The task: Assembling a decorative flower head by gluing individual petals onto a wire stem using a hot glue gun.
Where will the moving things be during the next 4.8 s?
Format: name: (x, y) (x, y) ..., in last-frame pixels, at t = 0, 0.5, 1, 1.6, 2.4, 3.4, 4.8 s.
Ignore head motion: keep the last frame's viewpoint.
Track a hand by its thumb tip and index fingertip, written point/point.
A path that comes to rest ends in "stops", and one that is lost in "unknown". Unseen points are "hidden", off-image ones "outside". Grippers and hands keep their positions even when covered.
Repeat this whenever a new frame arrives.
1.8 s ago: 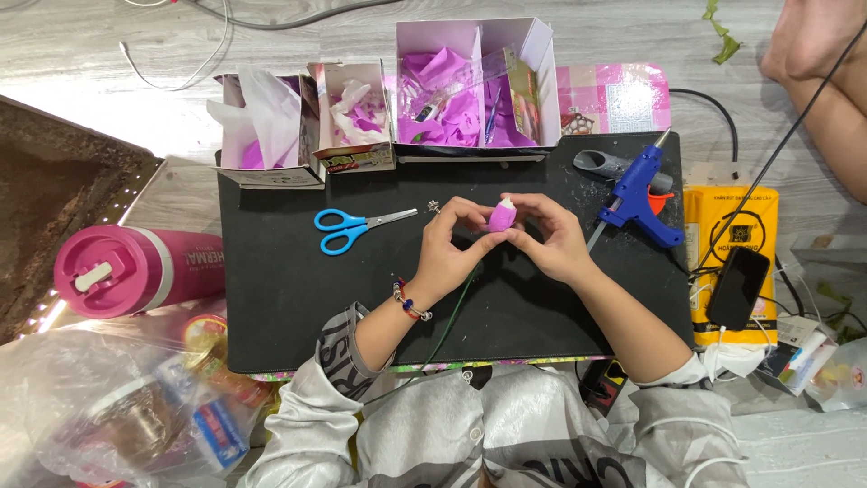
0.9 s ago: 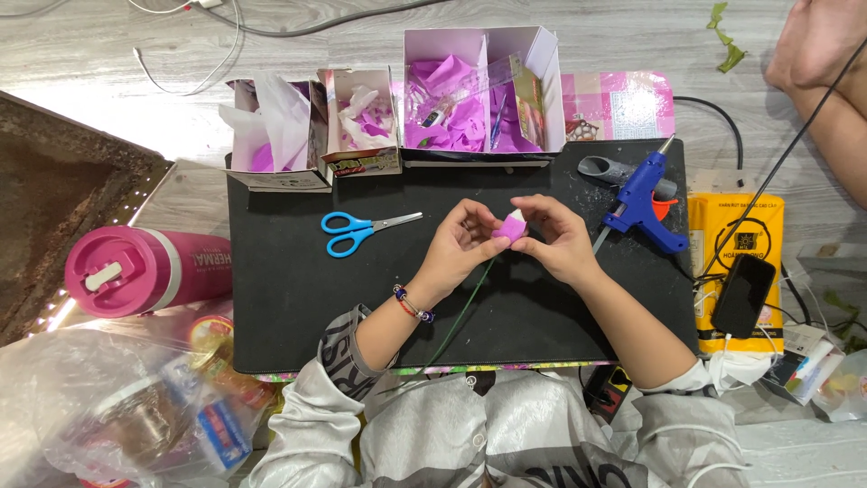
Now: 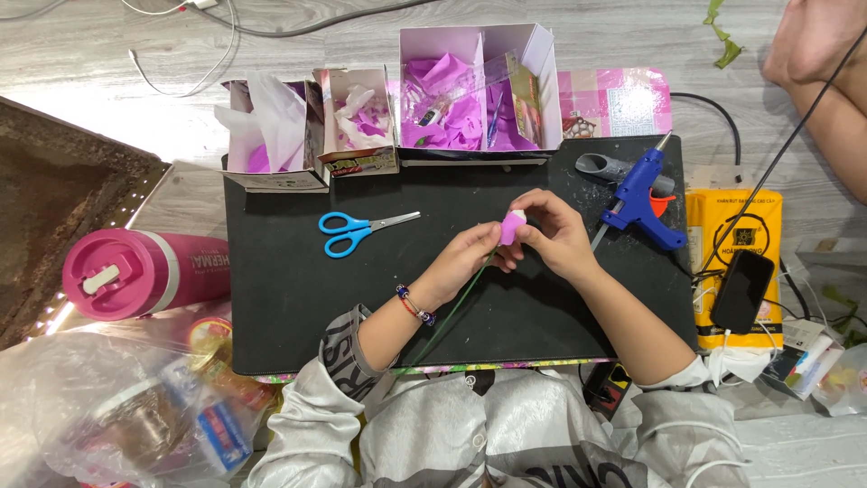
pink and white flower bud on green wire stem: (512, 226) (533, 194) (518, 196) (557, 229) (616, 204) (524, 234) (513, 215)
blue hot glue gun: (635, 195) (635, 195) (635, 195) (635, 195) (732, 177) (601, 189) hidden
left hand: (496, 224)/(519, 239) (492, 313)/(487, 262) (506, 266)/(485, 218) (562, 237)/(555, 217) (614, 193)/(610, 193) (525, 238)/(517, 224) (516, 217)/(512, 206)
right hand: (515, 229)/(511, 206) (544, 188)/(545, 184) (536, 188)/(535, 189) (656, 214)/(660, 193) (709, 203)/(710, 206) (567, 196)/(583, 190) unknown

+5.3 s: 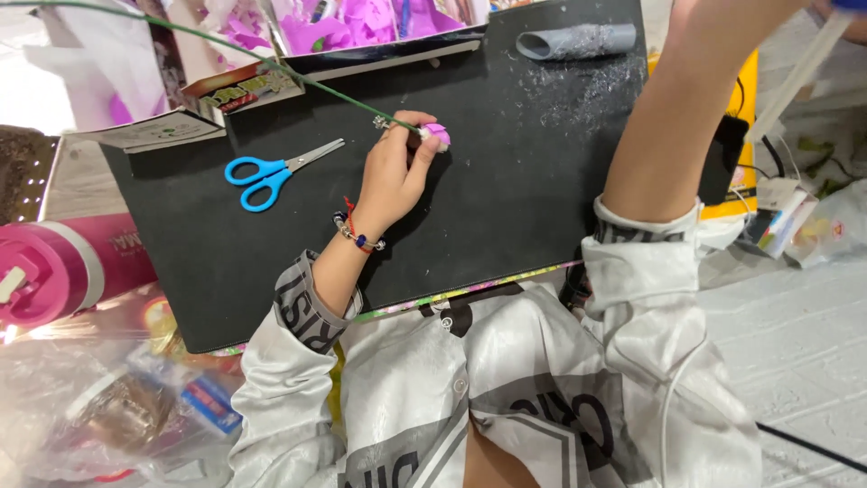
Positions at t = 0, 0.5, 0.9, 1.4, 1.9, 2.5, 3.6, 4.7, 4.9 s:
pink and white flower bud on green wire stem: (435, 136) (431, 151) (425, 140) (430, 166) (426, 160) (424, 151) (427, 153) (431, 171) (431, 173)
blue hot glue gun: (847, 7) (753, 2) outside (496, 125) (480, 142) (494, 134) (511, 134) (490, 160) (490, 162)
left hand: (435, 137)/(428, 129) (432, 148)/(428, 135) (417, 140)/(419, 125) (432, 174)/(419, 133) (429, 171)/(421, 140) (437, 164)/(417, 129) (437, 170)/(417, 130) (444, 190)/(438, 142) (444, 190)/(436, 148)

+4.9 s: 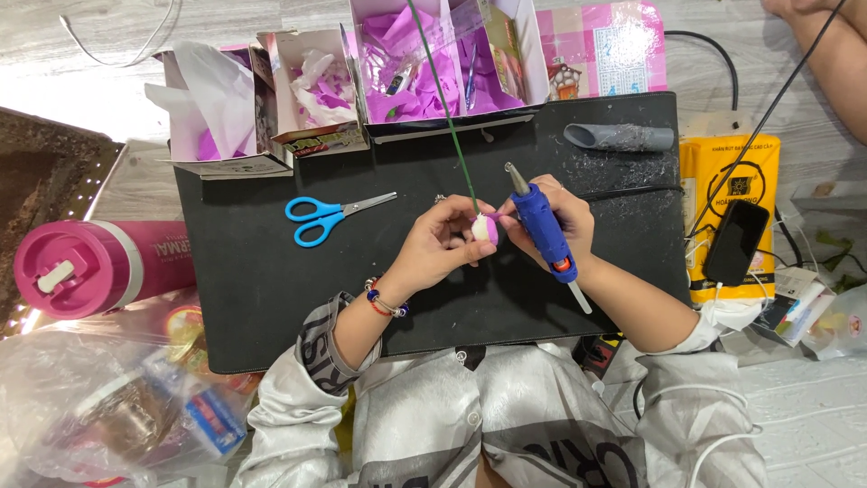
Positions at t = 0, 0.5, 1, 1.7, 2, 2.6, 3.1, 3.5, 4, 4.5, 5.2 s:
pink and white flower bud on green wire stem: (485, 230) (484, 222) (452, 207) (440, 210) (441, 212) (442, 214) (445, 217) (449, 216) stops
blue hot glue gun: (542, 228) (543, 224) (521, 253) (515, 246) (515, 247) (510, 247) (510, 246) (511, 244) (519, 239) (517, 245) (526, 254)
left hand: (495, 247)/(490, 208) (491, 239)/(482, 205) (462, 222)/(446, 197) (450, 232)/(431, 202) (451, 233)/(432, 203) (449, 235)/(436, 204) (448, 237)/(441, 204) (450, 235)/(445, 200) stops
right hand: (504, 215)/(520, 216) (505, 212)/(522, 217) (502, 219)/(508, 223) (492, 230)/(500, 226) (491, 228)/(500, 226) (496, 218)/(503, 223) (498, 213)/(504, 221) (497, 214)/(503, 220) (502, 210)/(509, 215) (502, 216)/(505, 220) (516, 241)/(518, 225)

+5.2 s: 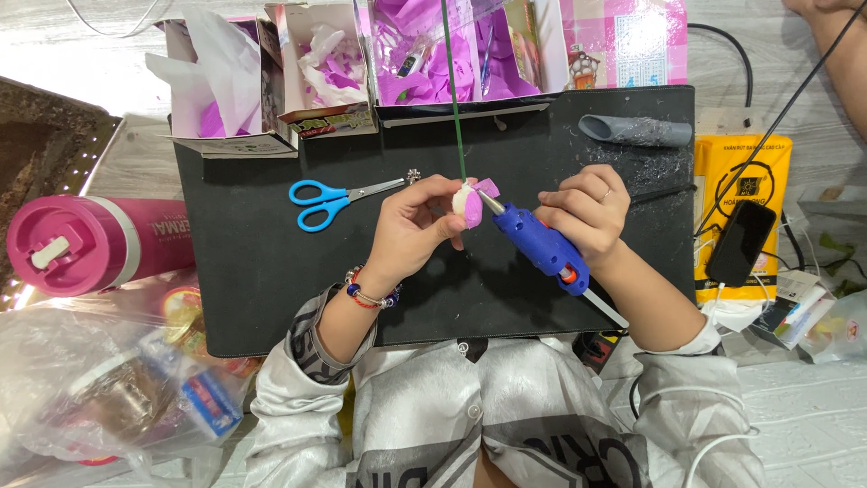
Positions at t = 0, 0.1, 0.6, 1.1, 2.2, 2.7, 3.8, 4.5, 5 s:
blue hot glue gun: (542, 247) (542, 247) (541, 248) (542, 249) (549, 250) (549, 250) (582, 239) (562, 251) (560, 250)
right hand: (534, 233)/(534, 217) (534, 231)/(535, 217) (537, 228)/(541, 221) (536, 226)/(541, 223) (541, 227)/(545, 223) (541, 226)/(548, 223) (570, 210)/(562, 208) (545, 225)/(550, 224) (543, 217)/(555, 224)

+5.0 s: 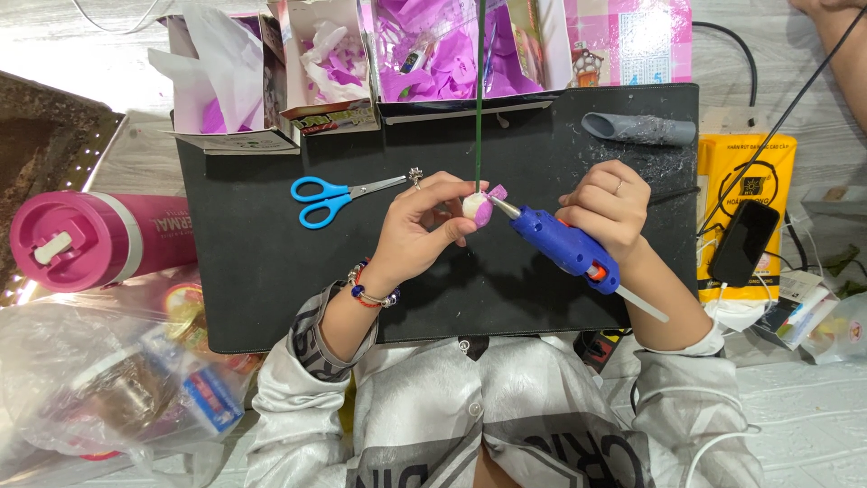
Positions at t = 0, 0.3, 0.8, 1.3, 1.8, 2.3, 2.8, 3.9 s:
blue hot glue gun: (565, 247) (567, 243) (574, 240) (568, 246) (569, 243) (573, 221) (643, 133) (645, 140)
right hand: (547, 213)/(560, 221) (549, 214)/(559, 219) (558, 215)/(562, 218) (553, 208)/(561, 218) (553, 211)/(566, 218) (564, 182)/(575, 194) (637, 169)/(670, 134) (547, 180)/(536, 181)

